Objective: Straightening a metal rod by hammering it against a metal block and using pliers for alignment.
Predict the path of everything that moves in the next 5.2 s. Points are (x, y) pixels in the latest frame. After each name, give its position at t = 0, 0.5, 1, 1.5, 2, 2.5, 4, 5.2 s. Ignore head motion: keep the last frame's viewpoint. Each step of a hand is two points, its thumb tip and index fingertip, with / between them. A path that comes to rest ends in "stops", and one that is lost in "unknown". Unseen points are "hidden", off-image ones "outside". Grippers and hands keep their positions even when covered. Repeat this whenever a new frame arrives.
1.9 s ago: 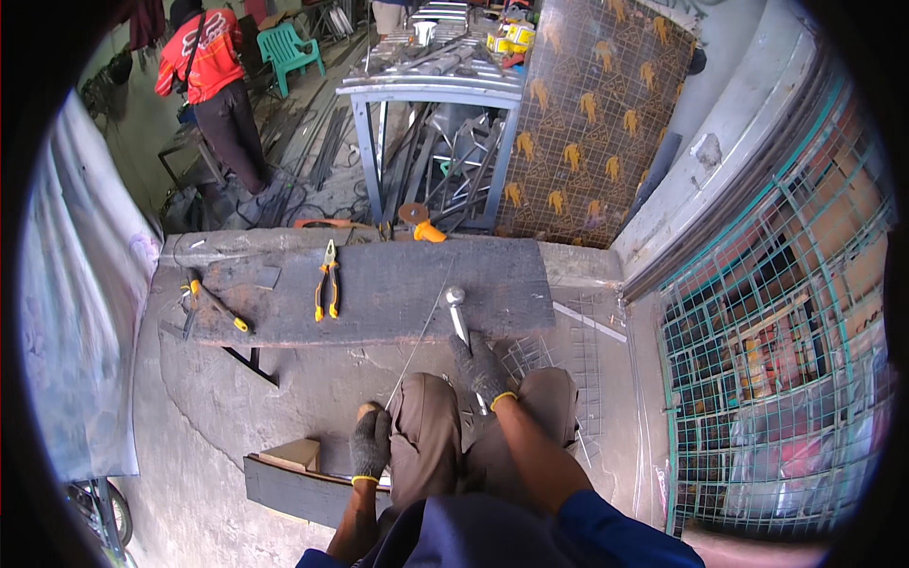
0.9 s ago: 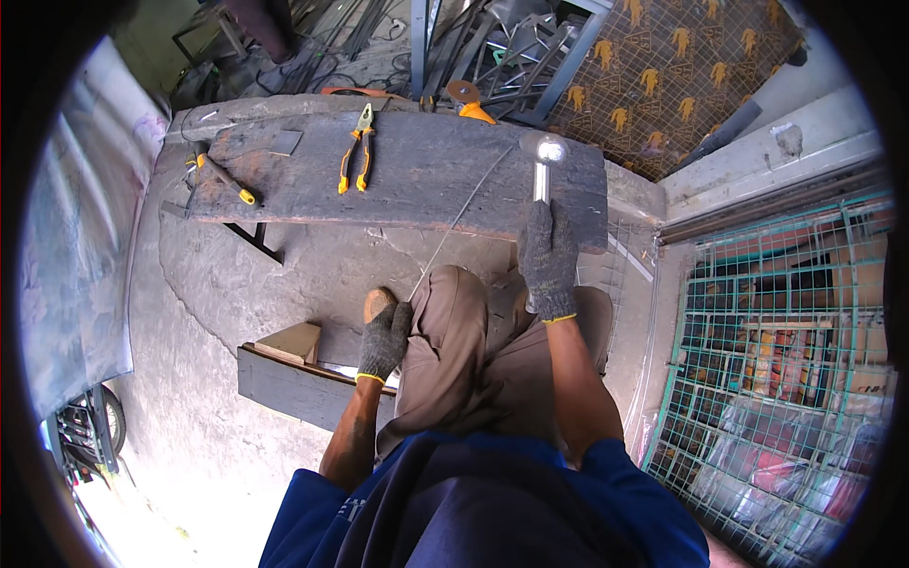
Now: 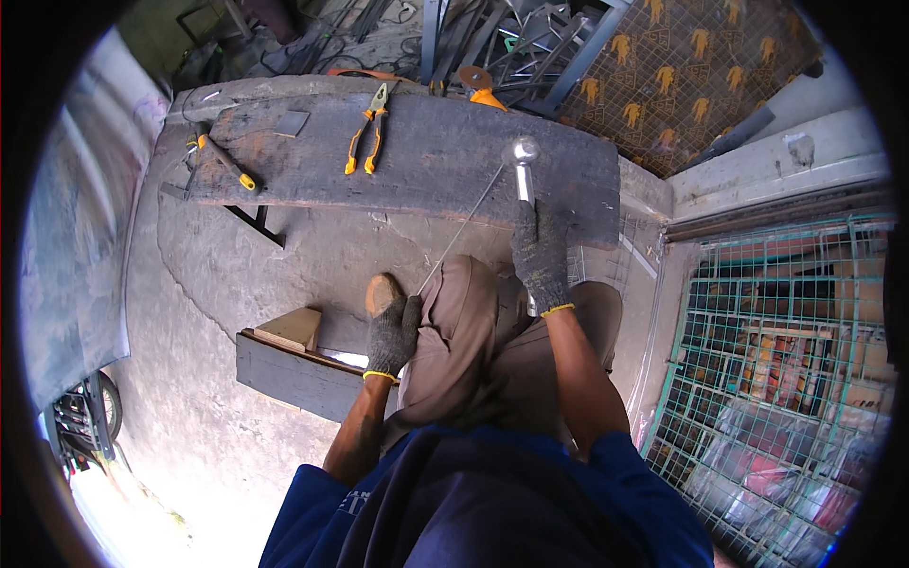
silver metal hammer: (525, 189) (532, 188) (532, 192) (535, 166) (525, 176) (515, 154) (566, 198) (567, 209)
thin metal rod: (459, 231) (463, 221) (463, 219) (462, 220) (464, 219) (459, 226) (501, 236) (512, 219)
left hand: (417, 306)/(414, 310) (415, 305)/(412, 311) (414, 308)/(412, 311) (411, 308)/(415, 316) (412, 307)/(417, 316) (408, 310)/(414, 318) (490, 281)/(493, 283) (501, 255)/(498, 255)
right hand: (524, 210)/(523, 213) (532, 208)/(528, 214) (524, 210)/(527, 217) (533, 185)/(531, 190) (525, 193)/(528, 204) (513, 172)/(515, 188) (562, 203)/(549, 228) (568, 211)/(551, 215)

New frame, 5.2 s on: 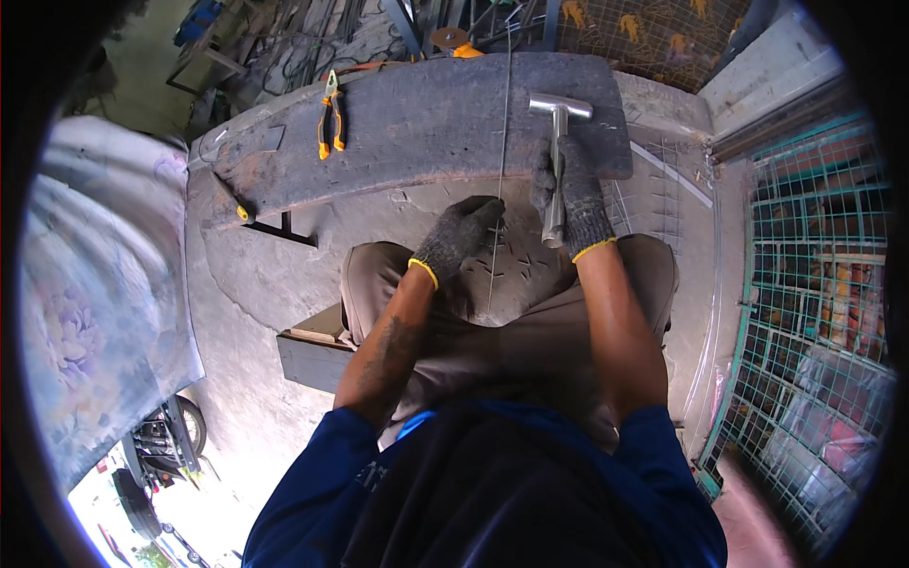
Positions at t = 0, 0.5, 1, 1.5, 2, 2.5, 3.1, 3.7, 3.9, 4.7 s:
silver metal hammer: (560, 136) (559, 139) (577, 91) (546, 111) (539, 107) (531, 100) (515, 117) (527, 106) (524, 116) (523, 120)
thin metal rod: (503, 163) (503, 168) (511, 161) (506, 168) (506, 166) (510, 168) (510, 181) stops
left hand: (498, 206)/(502, 206) (491, 253)/(506, 243) (505, 248)/(512, 243) (508, 241)/(509, 243) (509, 246)/(513, 247) (515, 254)/(519, 255) (513, 262)/(519, 264) (511, 274)/(518, 272) (512, 276)/(518, 272) (515, 267)/(522, 268)
right hand: (560, 138)/(543, 148) (553, 146)/(549, 163) (554, 112)/(557, 125) (554, 139)/(543, 154) (541, 138)/(534, 159) (530, 127)/(529, 143) (516, 134)/(522, 149) (521, 130)/(527, 146) (524, 135)/(529, 154) (524, 139)/(530, 156)

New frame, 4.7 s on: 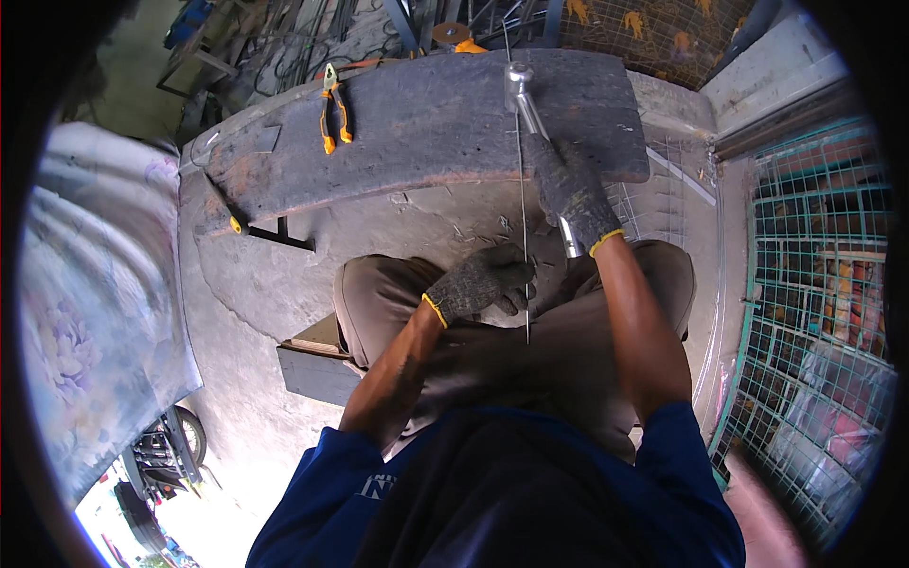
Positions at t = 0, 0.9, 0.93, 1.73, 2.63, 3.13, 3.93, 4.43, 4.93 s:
silver metal hammer: (533, 119) (556, 122) (556, 122) (533, 108) (538, 102) (524, 100) (562, 109) (605, 139) (608, 140)
thin metal rod: (521, 182) (511, 175) (510, 175) (509, 179) (517, 194) (519, 207) (468, 127) (447, 127) (455, 142)
left hand: (528, 273)/(534, 273) (510, 262)/(521, 268) (511, 267)/(522, 271) (525, 256)/(529, 264) (531, 287)/(536, 295) (530, 297)/(538, 304) (424, 218)/(447, 201) (352, 222)/(354, 214) (345, 238)/(348, 229)
right hand: (535, 140)/(539, 157) (549, 142)/(549, 163) (549, 143)/(549, 163) (532, 137)/(531, 157) (530, 127)/(530, 150) (518, 122)/(528, 138) (551, 118)/(547, 149) (591, 149)/(585, 172) (608, 143)/(592, 165)

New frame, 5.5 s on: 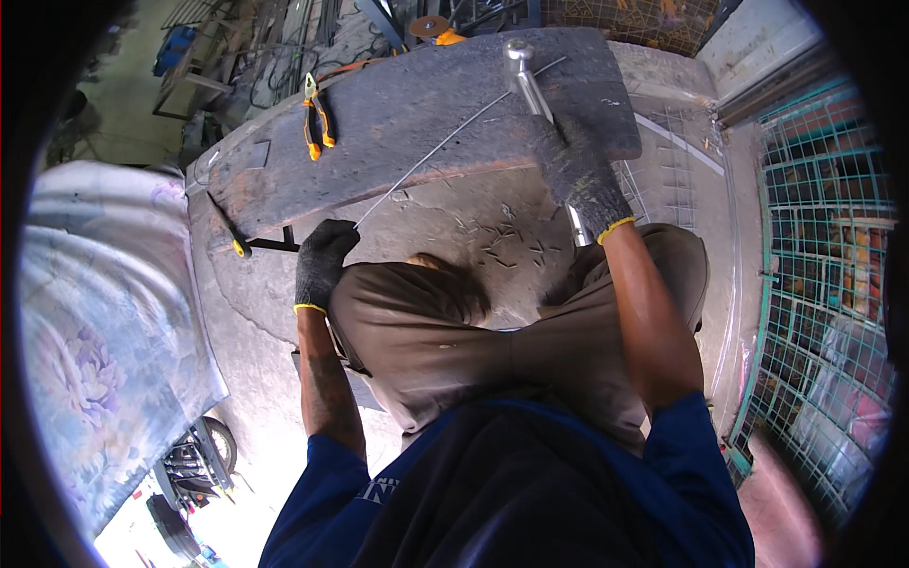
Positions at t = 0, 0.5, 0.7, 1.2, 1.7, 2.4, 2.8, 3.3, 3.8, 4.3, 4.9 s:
silver metal hammer: (537, 102) (517, 111) (536, 86) (548, 94) (558, 83) (572, 92) (531, 84) (502, 128) (492, 138) (568, 108) (569, 86)
thin metal rod: (449, 138) (450, 136) (448, 138) (443, 143) (435, 148) (438, 143) (445, 142) (456, 138) (454, 134) (470, 114) (617, 114)
left hand: (354, 248)/(355, 237) (348, 251)/(351, 238) (348, 251)/(350, 238) (345, 253)/(345, 242) (338, 261)/(339, 251) (344, 254)/(344, 244) (352, 248)/(351, 240) (357, 240)/(355, 233) (359, 242)/(358, 233) (392, 228)/(404, 220) (615, 138)/(619, 114)
right hand: (536, 122)/(542, 134) (519, 132)/(530, 138) (533, 113)/(537, 122) (545, 112)/(547, 119) (547, 103)/(549, 111) (557, 104)/(555, 126) (529, 115)/(527, 124) (502, 148)/(510, 154) (495, 161)/(504, 165) (556, 124)/(552, 144) (570, 123)/(561, 122)

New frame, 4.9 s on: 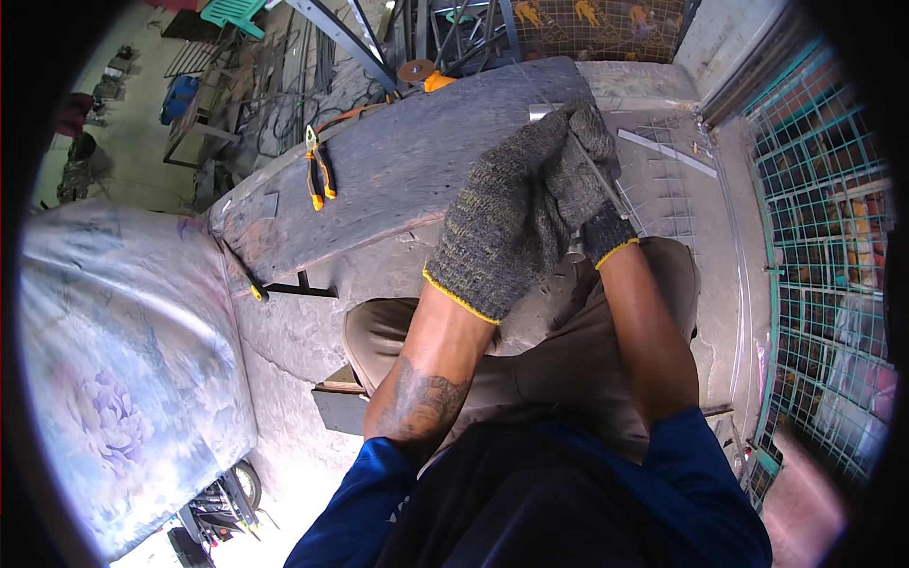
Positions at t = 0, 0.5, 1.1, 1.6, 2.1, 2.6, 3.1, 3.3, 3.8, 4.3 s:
silver metal hammer: (548, 114) (560, 119) (557, 121) (563, 127) (568, 143) (561, 139) (514, 119) (519, 130) (543, 120) (512, 139)
thin metal rod: (575, 139) (574, 127) (582, 142) (593, 154) (465, 203) (414, 194) (422, 216) stops
left hand: (573, 163)/(580, 138) (569, 154)/(580, 136) (568, 154)/(584, 143) (580, 151)/(597, 146) (418, 298)/(421, 294) (338, 328)/(339, 319) stops
right hand: (553, 149)/(545, 149) (555, 154)/(553, 143) (552, 147)/(548, 140) (574, 146)/(545, 141) (550, 151)/(541, 170) (546, 143)/(538, 162) (512, 144)/(519, 154) (526, 155)/(528, 163) (544, 148)/(540, 163) (517, 159)/(528, 169)

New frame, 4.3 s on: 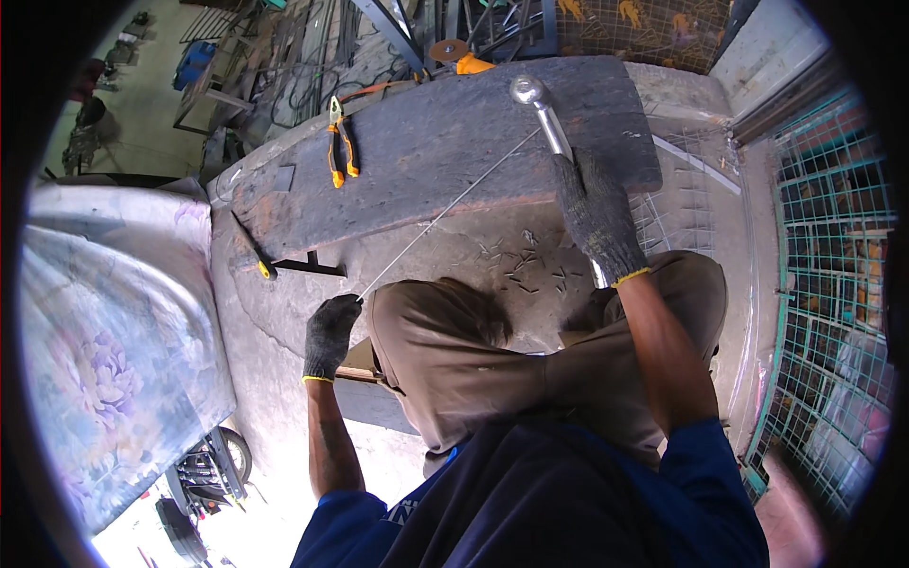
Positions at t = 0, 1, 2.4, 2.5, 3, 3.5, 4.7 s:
silver metal hammer: (555, 138) (550, 135) (530, 164) (524, 168) (513, 166) (496, 194) (576, 123)
thin metal rod: (452, 204) (447, 204) (486, 167) (485, 167) (490, 162) (513, 148) (615, 176)
left hand: (354, 312)/(355, 303) (354, 310)/(358, 303) (385, 267)/(386, 260) (386, 266)/(387, 259) (398, 252)/(397, 245) (412, 239)/(410, 233) (601, 151)/(622, 155)
right hand: (560, 160)/(567, 170) (552, 158)/(556, 175) (529, 189)/(540, 188) (522, 189)/(534, 181) (515, 197)/(524, 192) (501, 223)/(508, 214) (540, 184)/(532, 170)

